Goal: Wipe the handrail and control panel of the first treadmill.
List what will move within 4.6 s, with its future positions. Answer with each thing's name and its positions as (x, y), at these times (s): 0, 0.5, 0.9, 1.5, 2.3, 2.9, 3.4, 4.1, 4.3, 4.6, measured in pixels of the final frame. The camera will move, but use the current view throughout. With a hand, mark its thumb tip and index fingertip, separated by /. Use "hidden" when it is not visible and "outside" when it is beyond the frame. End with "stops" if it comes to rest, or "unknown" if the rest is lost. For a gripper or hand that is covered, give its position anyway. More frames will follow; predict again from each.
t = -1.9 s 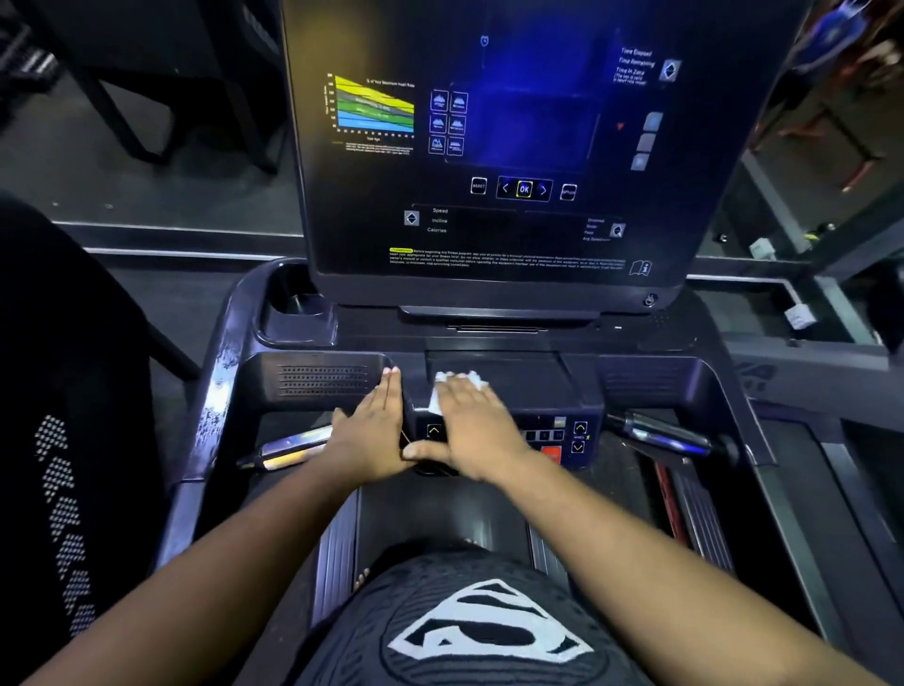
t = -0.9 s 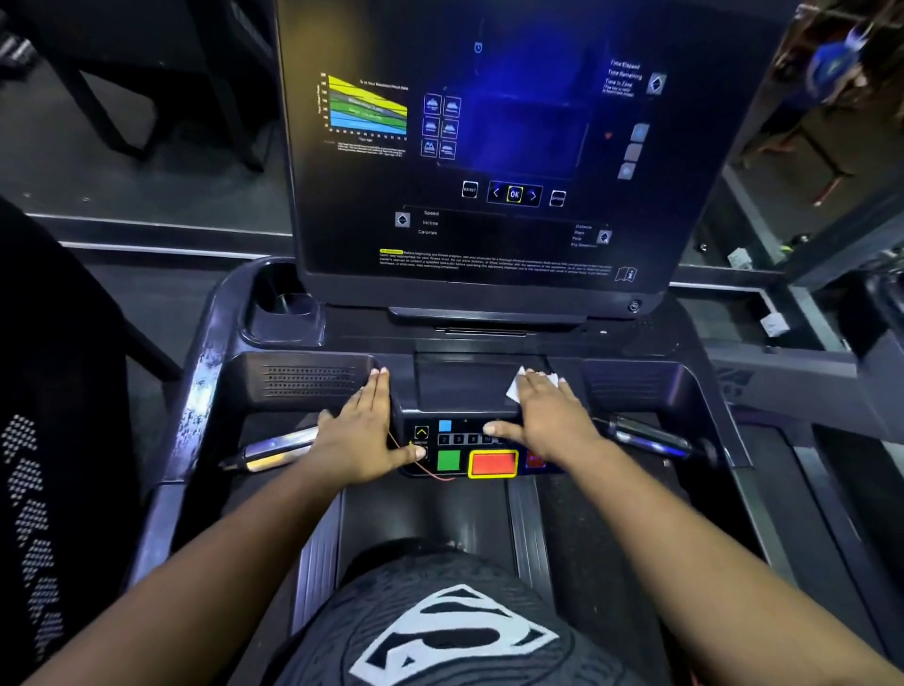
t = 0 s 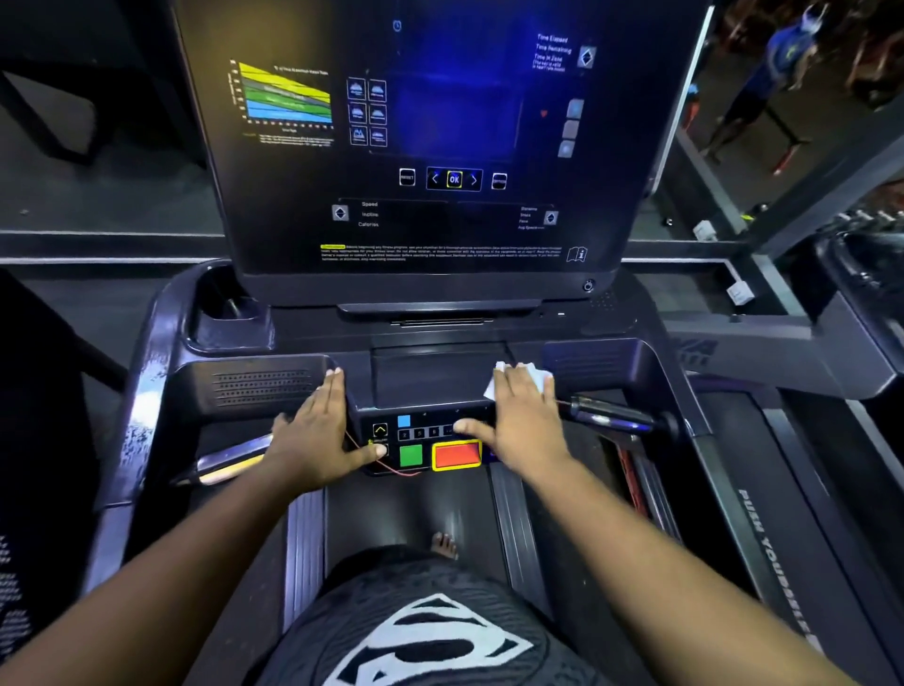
white cleaning wipe: (516, 382) (448, 429) (418, 432) (431, 427) (528, 417) (547, 387) (562, 401) (603, 411) (587, 404) (605, 415)
left hand: (384, 444)/(335, 366) (376, 470)/(337, 370) (357, 480)/(339, 372) (382, 463)/(338, 370) (427, 473)/(420, 396) (483, 462)/(497, 377) (551, 439)/(558, 364) stops
right hand: (453, 420)/(498, 367) (393, 507)/(431, 420) (360, 510)/(406, 424) (364, 511)/(421, 424) (473, 484)/(515, 411) (512, 431)/(549, 369) (542, 434)/(564, 394) (558, 448)/(589, 399) (565, 416)/(580, 397) (556, 460)/(592, 400)

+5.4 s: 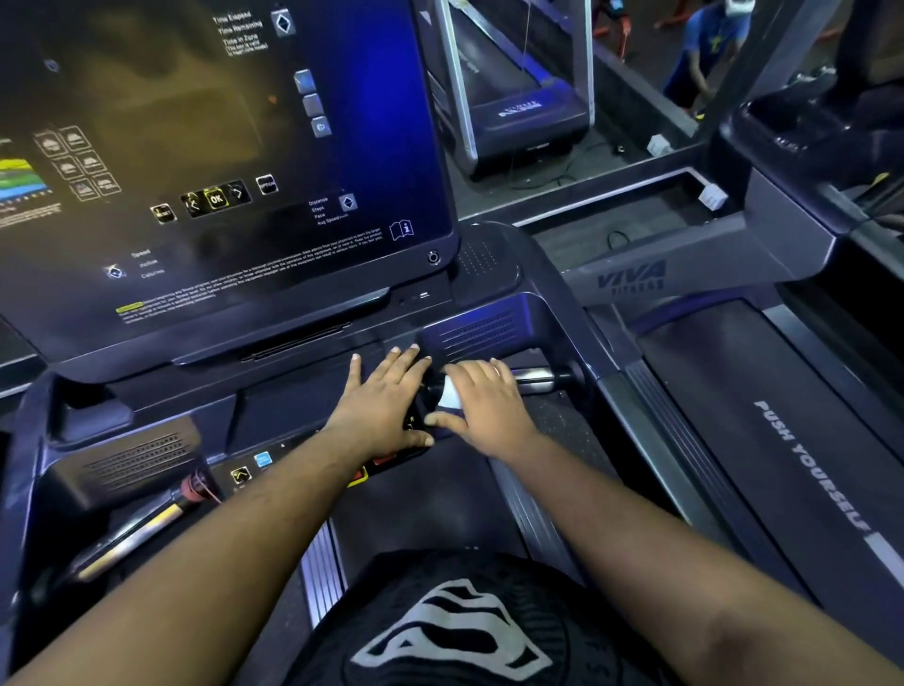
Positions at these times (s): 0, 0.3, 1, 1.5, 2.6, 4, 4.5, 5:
white cleaning wipe: (452, 392) (457, 380) (493, 385) (501, 386) (469, 382) (357, 387) (116, 359) (202, 393)
left hand: (434, 439)/(424, 351) (434, 438)/(423, 351) (433, 437)/(423, 349) (433, 437)/(423, 349) (433, 437)/(422, 349) (318, 470)/(301, 391) (197, 482)/(178, 423) (150, 511)/(165, 438)
right hand: (427, 418)/(450, 370) (426, 389)/(461, 376) (450, 426)/(484, 372) (492, 418)/(508, 370) (466, 413)/(478, 377) (361, 394)/(350, 395) (148, 377)/(115, 360) (230, 405)/(221, 396)

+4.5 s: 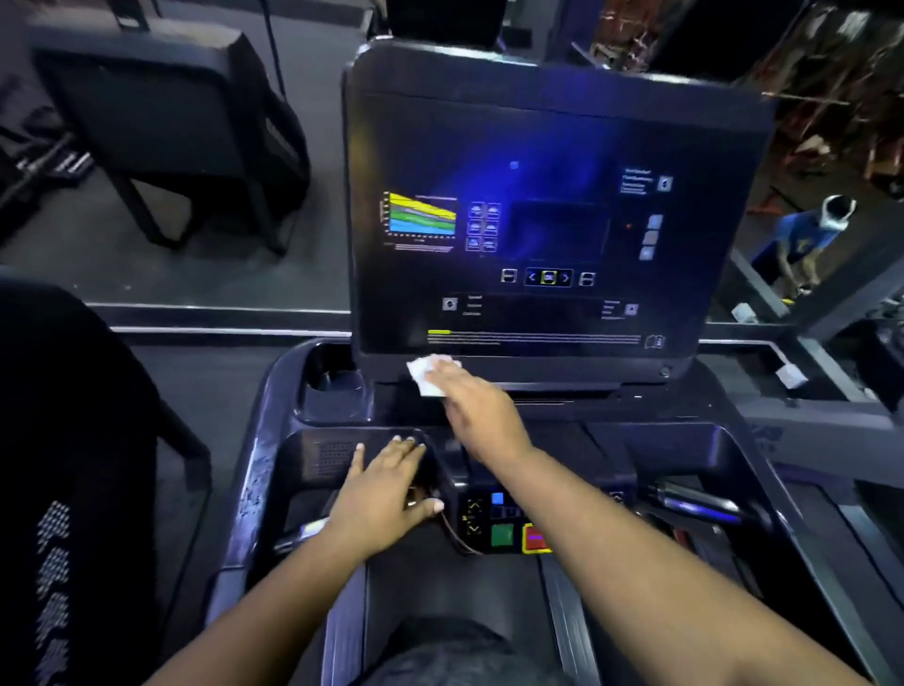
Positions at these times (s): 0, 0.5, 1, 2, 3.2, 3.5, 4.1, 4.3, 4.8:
white cleaning wipe: (431, 373) (432, 417) (553, 413) (651, 283) (616, 139) (609, 131) (664, 111) (699, 101) (561, 102)
left hand: (442, 499)/(421, 438) (432, 515)/(409, 448) (549, 478)/(513, 421) (583, 395)/(555, 329) (537, 215)/(518, 126) (557, 208)/(536, 121) (558, 208)/(535, 121) (559, 207)/(536, 120) (465, 210)/(428, 128)
right hand: (452, 397)/(427, 373) (461, 437)/(440, 424) (579, 424)/(549, 398) (663, 301)/(653, 264) (603, 159)/(621, 108) (569, 168)/(613, 87) (656, 133)/(681, 79) (687, 127)/(717, 82) (504, 156)/(568, 73)

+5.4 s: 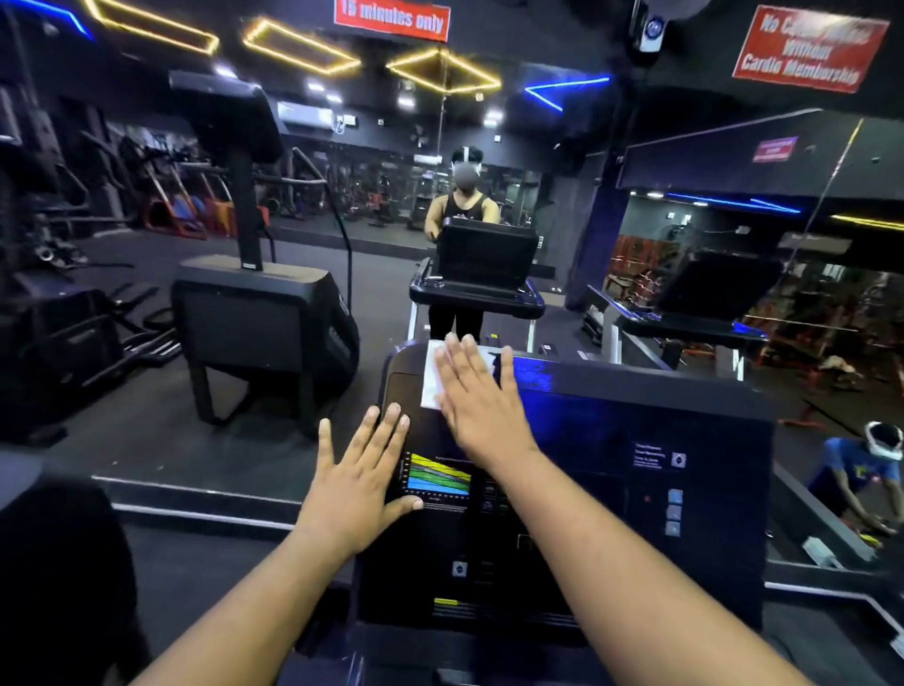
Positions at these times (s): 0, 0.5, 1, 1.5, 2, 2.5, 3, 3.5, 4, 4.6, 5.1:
white cleaning wipe: (455, 375) (437, 350) (438, 381) (493, 403) (522, 409) (554, 406) (594, 431) (625, 439) (639, 458) (691, 501) (720, 554)
left hand: (419, 500)/(396, 421) (414, 496)/(391, 426) (402, 529)/(383, 457) (404, 545)/(388, 465) (426, 530)/(408, 447) (465, 523)/(447, 441) (498, 516)/(482, 438) (518, 511)/(502, 438) (548, 514)/(531, 441) (589, 530)/(578, 457) (595, 535)/(584, 464)
right hand: (444, 396)/(446, 351) (428, 377)/(427, 333) (413, 417)/(423, 364) (464, 428)/(486, 380) (464, 451)/(521, 385) (493, 454)/(551, 383) (534, 477)/(586, 409) (593, 463)/(618, 421) (580, 511)/(629, 439) (634, 549)/(680, 480) (658, 596)/(707, 533)

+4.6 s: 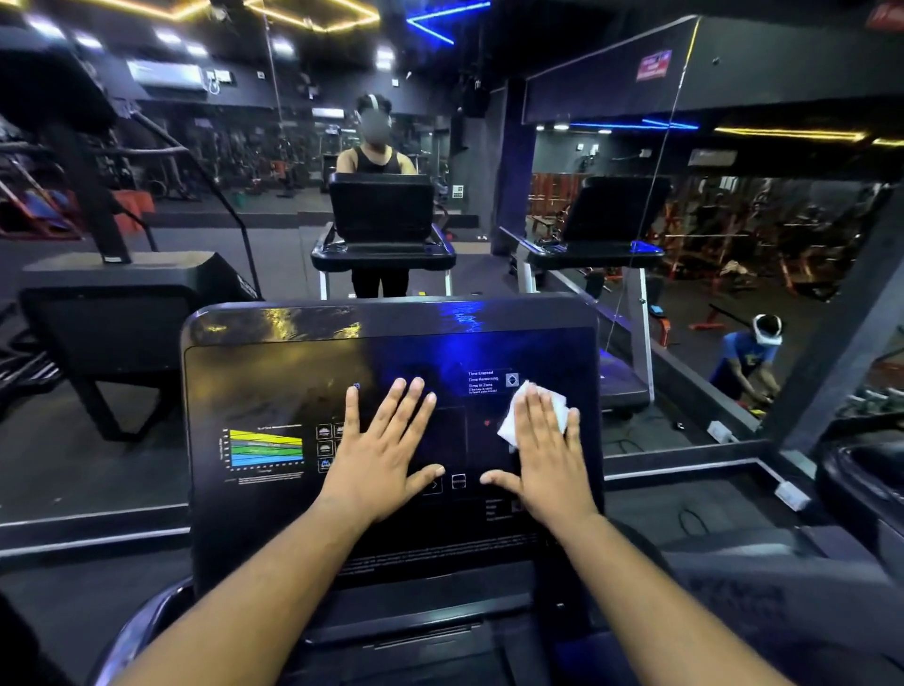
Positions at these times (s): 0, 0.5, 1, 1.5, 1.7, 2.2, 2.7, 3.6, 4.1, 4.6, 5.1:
white cleaning wipe: (533, 416) (564, 458) (571, 485) (573, 383) (573, 377) (572, 528) (551, 401) (501, 459) (456, 430) (368, 403) (241, 388)
left hand: (437, 465)/(421, 397) (442, 468)/(426, 402) (461, 503)/(449, 433) (471, 520)/(457, 446) (467, 522)/(457, 448) (466, 541)/(454, 467) (456, 532)/(439, 458) (399, 542)/(377, 464) (315, 550)/(294, 470) (247, 560)/(219, 479) (207, 597)/(179, 519)
right hand: (481, 473)/(526, 398) (510, 510)/(557, 442) (521, 543)/(566, 468) (521, 436)/(568, 364) (522, 430)/(568, 358) (548, 570)/(559, 514) (533, 426)/(542, 379) (457, 519)/(487, 433) (397, 499)/(443, 407) (304, 476)/(358, 379) (179, 475)/(230, 370)

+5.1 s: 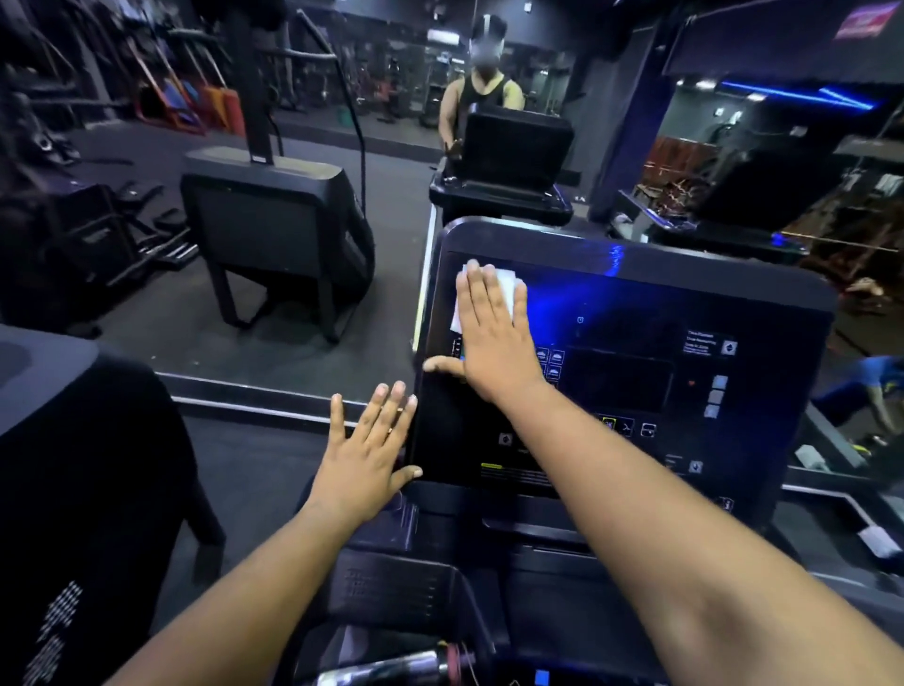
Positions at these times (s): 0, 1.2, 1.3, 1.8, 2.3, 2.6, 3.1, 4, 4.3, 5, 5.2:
white cleaning wipe: (483, 298) (520, 431) (556, 390) (587, 426) (586, 487) (627, 430) (709, 460) (776, 461) (773, 445) (754, 453) (732, 522)
left hand: (416, 467)/(403, 399) (423, 501)/(425, 409) (433, 499)/(436, 409) (457, 497)/(465, 412) (488, 502)/(501, 421) (518, 504)/(532, 424) (554, 507)/(558, 435) (617, 528)/(644, 454) (645, 521)/(668, 443) (659, 511)/(679, 440) (662, 532)/(689, 465)
right hand: (425, 362)/(469, 280) (486, 501)/(502, 407) (491, 445)/(541, 367) (537, 486)/(572, 404) (553, 555)/(568, 462) (555, 478)/(614, 409) (640, 487)/(703, 439) (703, 479)/(772, 442) (705, 473)/(765, 426) (703, 486)/(748, 435) (704, 553)/(733, 503)

